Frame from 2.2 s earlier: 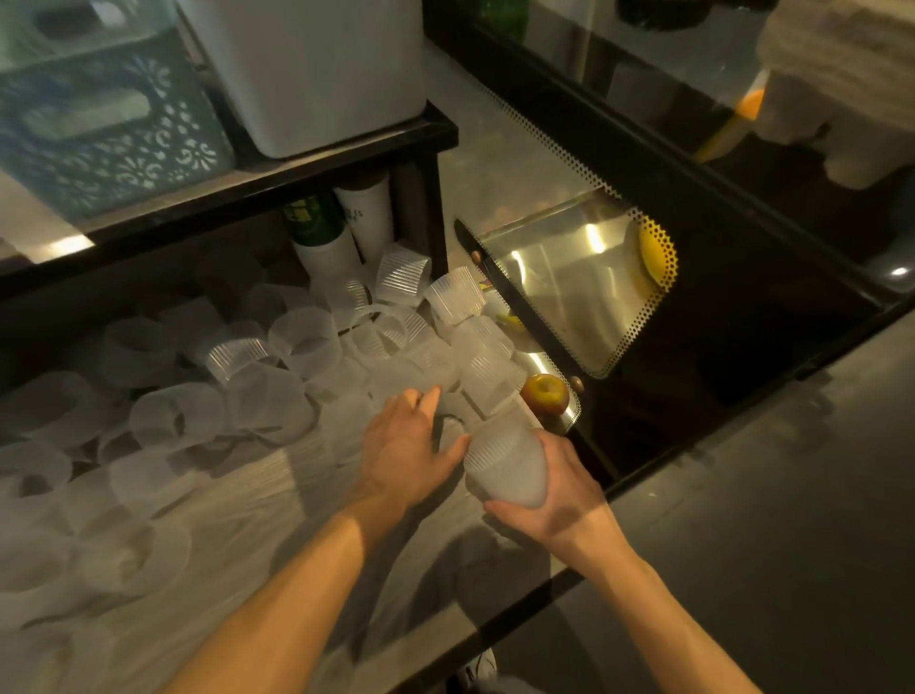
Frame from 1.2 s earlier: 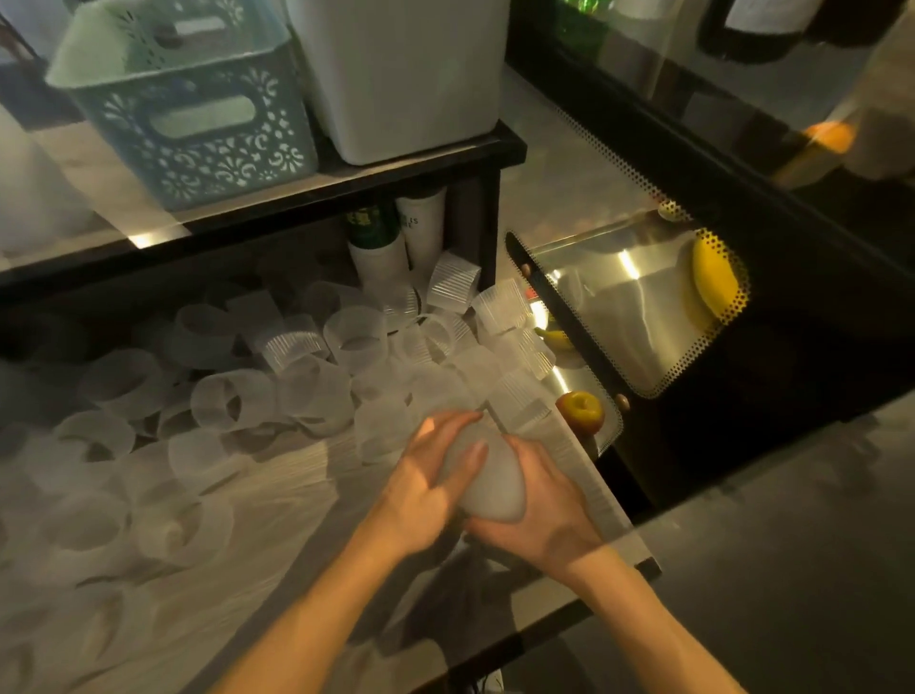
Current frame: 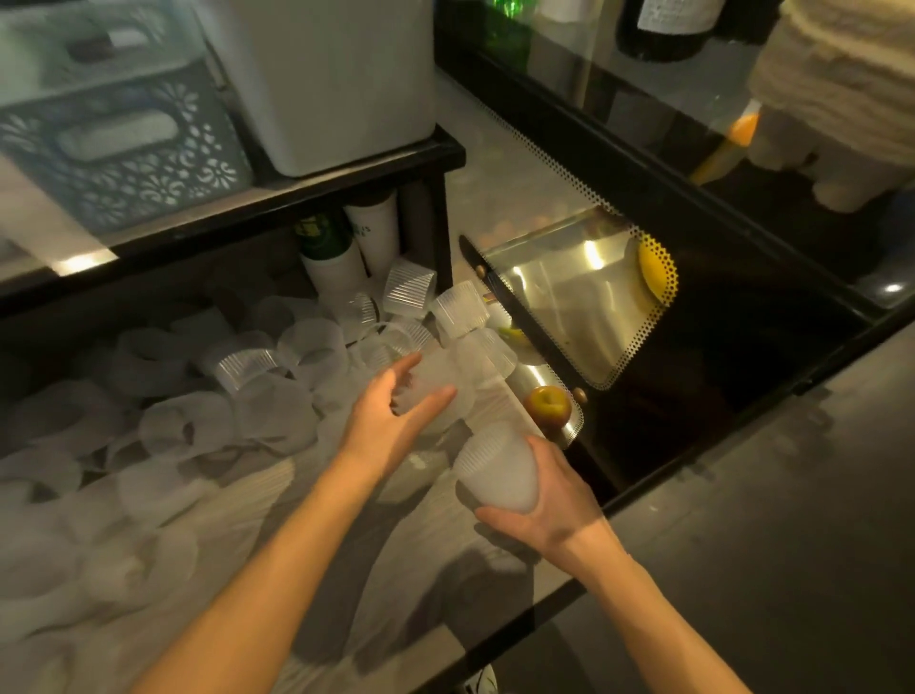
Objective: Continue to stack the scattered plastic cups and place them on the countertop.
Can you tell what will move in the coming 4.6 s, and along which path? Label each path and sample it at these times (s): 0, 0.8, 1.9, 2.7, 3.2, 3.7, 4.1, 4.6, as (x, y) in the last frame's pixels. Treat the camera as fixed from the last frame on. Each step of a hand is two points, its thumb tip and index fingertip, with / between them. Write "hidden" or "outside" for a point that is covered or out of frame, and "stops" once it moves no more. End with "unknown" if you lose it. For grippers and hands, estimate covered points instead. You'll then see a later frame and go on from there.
stack of translucent ribbed plastic cups: (497, 467) (436, 480) (448, 496) (400, 510) (412, 518) (468, 481) (478, 476) (416, 487)
translucent plastic cup: (337, 434) (337, 434) (339, 446) (343, 483) hidden hidden hidden hidden
translucent plastic cup: (399, 403) (399, 403) (399, 403) (399, 403) (399, 403) (394, 399) (389, 414) (327, 474)
left hand: (450, 387)/(423, 347) (432, 486)/(412, 432) (358, 446)/(317, 438) (345, 483)/(338, 421) (404, 497)/(395, 439) (417, 385)/(365, 403) (419, 416)/(359, 413) (326, 478)/(311, 419)
right hand: (475, 514)/(516, 431) (413, 538)/(445, 446) (429, 552)/(459, 457) (383, 576)/(394, 463) (388, 584)/(405, 481) (450, 536)/(483, 448) (458, 528)/(494, 448) (405, 547)/(422, 444)

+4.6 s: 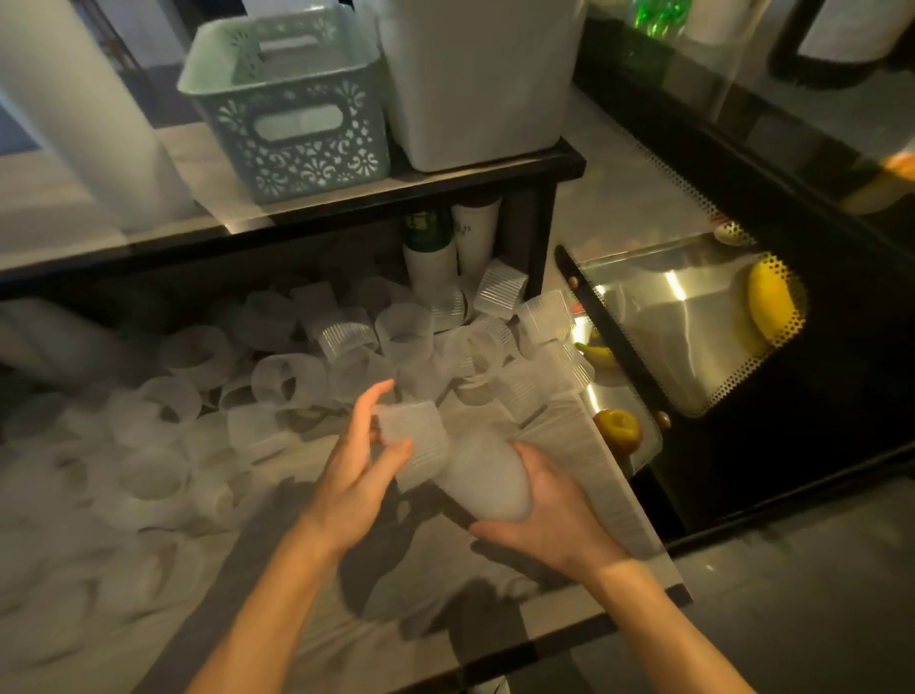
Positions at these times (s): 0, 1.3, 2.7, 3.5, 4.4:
stack of translucent ribbed plastic cups: (486, 475) (578, 479) (514, 515) (607, 547) (507, 501)
translucent plastic cup: (519, 389) (519, 389) (519, 389) (605, 464) (452, 441)
translucent plastic cup: (470, 353) (509, 376) hidden hidden hidden
left hand: (414, 445)/(405, 390) (540, 420)/(520, 355) (524, 484)/(496, 422) (621, 463)/(601, 417) (474, 445)/(456, 417)
right hand: (468, 528)/(497, 436) (556, 532)/(602, 463) (492, 566)/(505, 477) (590, 607)/(623, 505) (491, 544)/(525, 458)

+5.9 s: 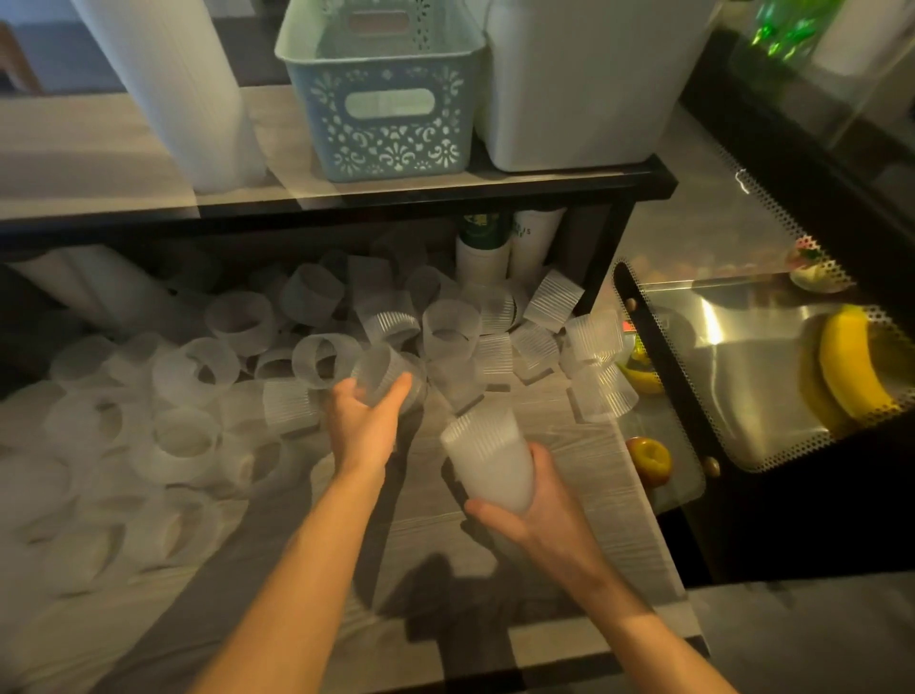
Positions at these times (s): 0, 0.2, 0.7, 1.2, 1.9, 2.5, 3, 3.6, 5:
stack of translucent ribbed plastic cups: (489, 458) (449, 472) (341, 504) (294, 513) (277, 535) (241, 545) (193, 568) (188, 569) (220, 580)
translucent plastic cup: (383, 376) (371, 397) (298, 473) hidden hidden hidden hidden hidden hidden
translucent plastic cup: (260, 461) (260, 461) (260, 461) (180, 524) (186, 518) (214, 495) (215, 522) hidden hidden
translucent plastic cup: hidden hidden hidden outside outside outside outside outside (122, 550)
left hand: (404, 374)/(363, 376) (376, 395)/(345, 377) (307, 494)/(310, 440) (185, 532)/(125, 513) (149, 529)/(121, 497) (149, 528)/(158, 473) (151, 549)/(163, 494) (10, 640)/outside (107, 566)/(105, 524)
right hand: (463, 510)/(507, 442) (432, 527)/(467, 452) (326, 565)/(365, 472) (268, 581)/(320, 485) (249, 608)/(304, 507) (225, 622)/(270, 520) (187, 646)/(229, 534) (171, 642)/(219, 529) (206, 663)/(245, 542)

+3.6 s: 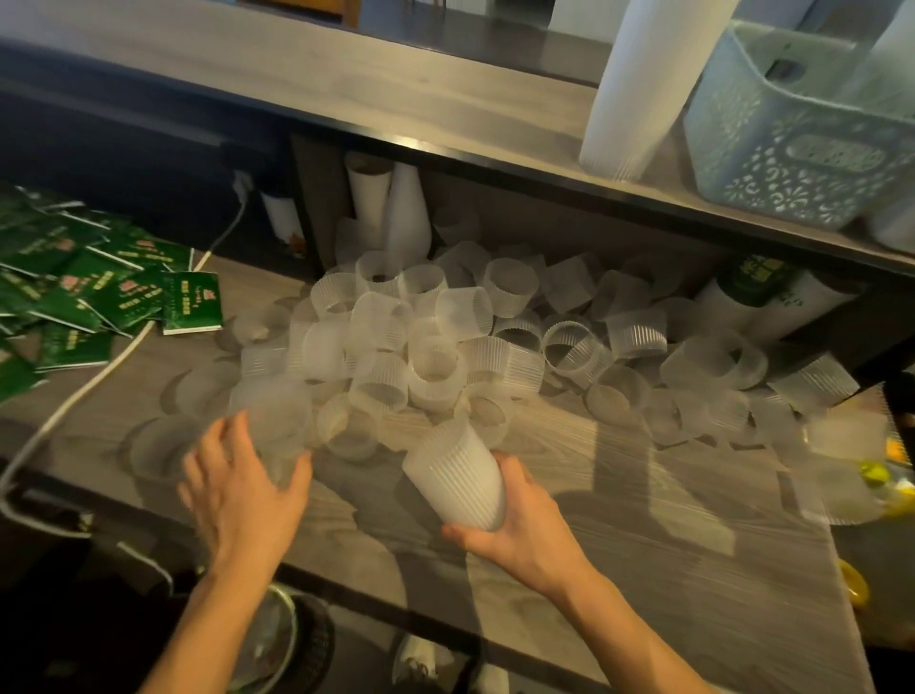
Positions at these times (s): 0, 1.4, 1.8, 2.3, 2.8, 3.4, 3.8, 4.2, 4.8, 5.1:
stack of translucent ribbed plastic cups: (456, 477) (492, 499) (501, 496) (503, 496) (515, 481) (527, 476) (514, 455) (499, 443) (496, 453) (494, 459)
translucent plastic cup: (236, 465) (451, 439) (456, 438) (474, 435) hidden hidden hidden hidden hidden hidden
translucent plastic cup: (436, 372) (436, 372) (436, 372) (436, 372) (436, 372) (437, 372) (434, 361) (463, 385) hidden hidden
left hand: (302, 465)/(241, 422) (471, 449)/(436, 411) (481, 457)/(465, 398) (483, 450)/(464, 400) (446, 427)/(413, 388) (450, 406)/(443, 341) (442, 351)/(413, 313) (481, 389)/(473, 351) (432, 408)/(392, 367) (325, 436)/(249, 373)
right hand: (441, 530)/(479, 455) (480, 563)/(507, 476) (491, 554)/(521, 473) (483, 551)/(512, 474) (500, 536)/(534, 473) (514, 530)/(544, 466) (505, 506)/(537, 440) (490, 492)/(519, 421) (497, 502)/(520, 435) (495, 512)/(518, 436)

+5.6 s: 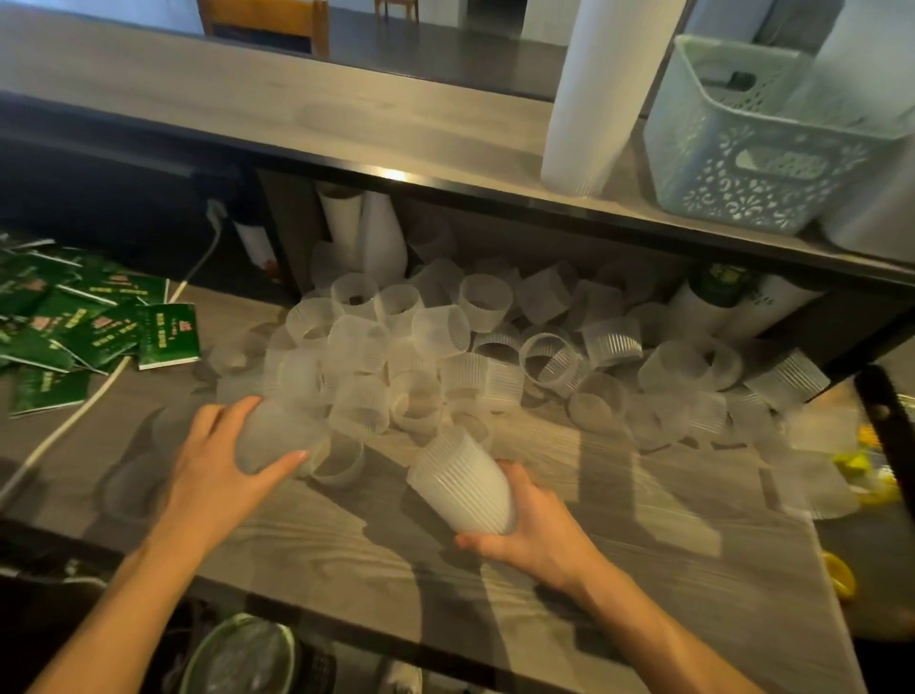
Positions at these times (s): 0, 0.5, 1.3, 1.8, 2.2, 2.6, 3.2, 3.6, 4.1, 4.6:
stack of translucent ribbed plastic cups: (462, 484) (470, 477) (456, 491) (424, 499) (433, 494) (416, 489) (399, 488) (388, 499) (409, 491) (423, 500)
translucent plastic cup: (279, 436) (387, 451) hidden hidden hidden hidden hidden hidden hidden hidden
translucent plastic cup: hidden (253, 448) (253, 448) (259, 451) (261, 465) (342, 435) hidden hidden hidden hidden
translucent plastic cup: (139, 486) (139, 486) (139, 486) (139, 486) (139, 486) (139, 486) (139, 486) (152, 484) (243, 455) (362, 446)
left hand: (300, 455)/(258, 400) (387, 444)/(392, 394) (331, 437)/(296, 409) (303, 472)/(249, 415) (285, 460)/(238, 434) (374, 445)/(365, 394) (308, 456)/(276, 414) (214, 490)/(123, 462) (260, 433)/(225, 405) (372, 438)/(373, 402)
right hand: (456, 541)/(487, 466) (463, 544)/(486, 453) (453, 556)/(481, 471) (416, 564)/(452, 482) (423, 558)/(462, 475) (413, 554)/(442, 463) (400, 554)/(429, 465) (388, 563)/(420, 473) (408, 554)/(443, 467) (418, 565)/(444, 474)

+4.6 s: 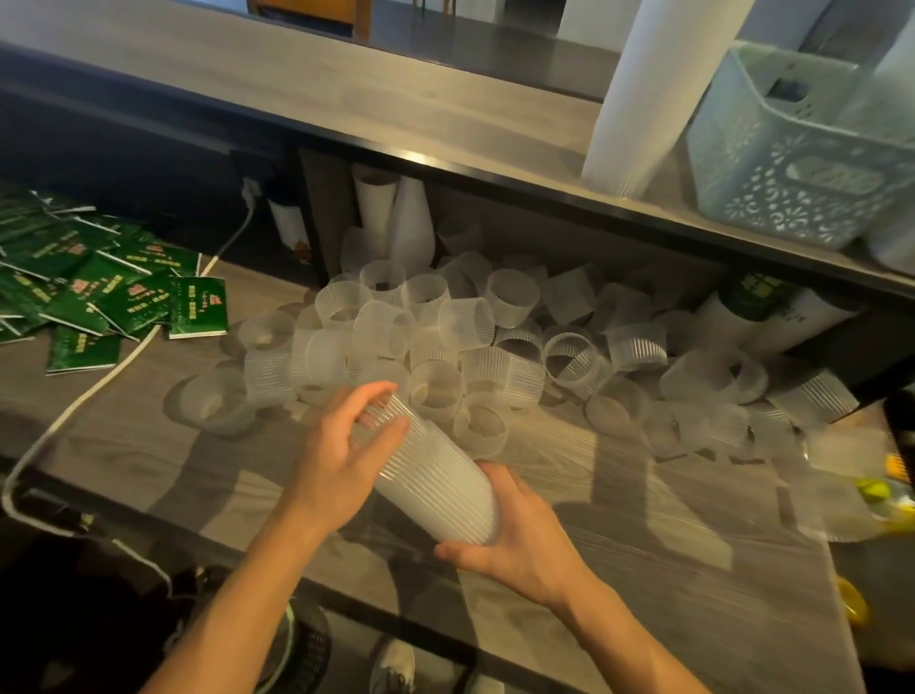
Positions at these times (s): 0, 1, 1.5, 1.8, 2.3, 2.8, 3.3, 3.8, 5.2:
stack of translucent ribbed plastic cups: (442, 486) (480, 495) (489, 488) (501, 483) (510, 487) (558, 494) (585, 496) (550, 483) (533, 479)
translucent plastic cup: (359, 429) (371, 430) (447, 407) (472, 430) hidden hidden hidden hidden hidden
translucent plastic cup: (480, 428) (480, 428) hidden hidden hidden (482, 423) (499, 430) (471, 422) hidden
left hand: (402, 420)/(401, 386) (397, 443)/(350, 403) (468, 431)/(456, 385) (483, 442)/(466, 392) (508, 460)/(497, 413) (504, 439)/(459, 417) (517, 419)/(491, 410) (498, 409)/(474, 386) (417, 393)/(354, 392)
right hand: (435, 550)/(464, 464) (472, 559)/(510, 484) (485, 550)/(519, 479) (494, 551)/(528, 479) (492, 554)/(526, 474) (547, 550)/(587, 491) (570, 552)/(614, 498) (546, 543)/(582, 471) (528, 539)/(569, 474)

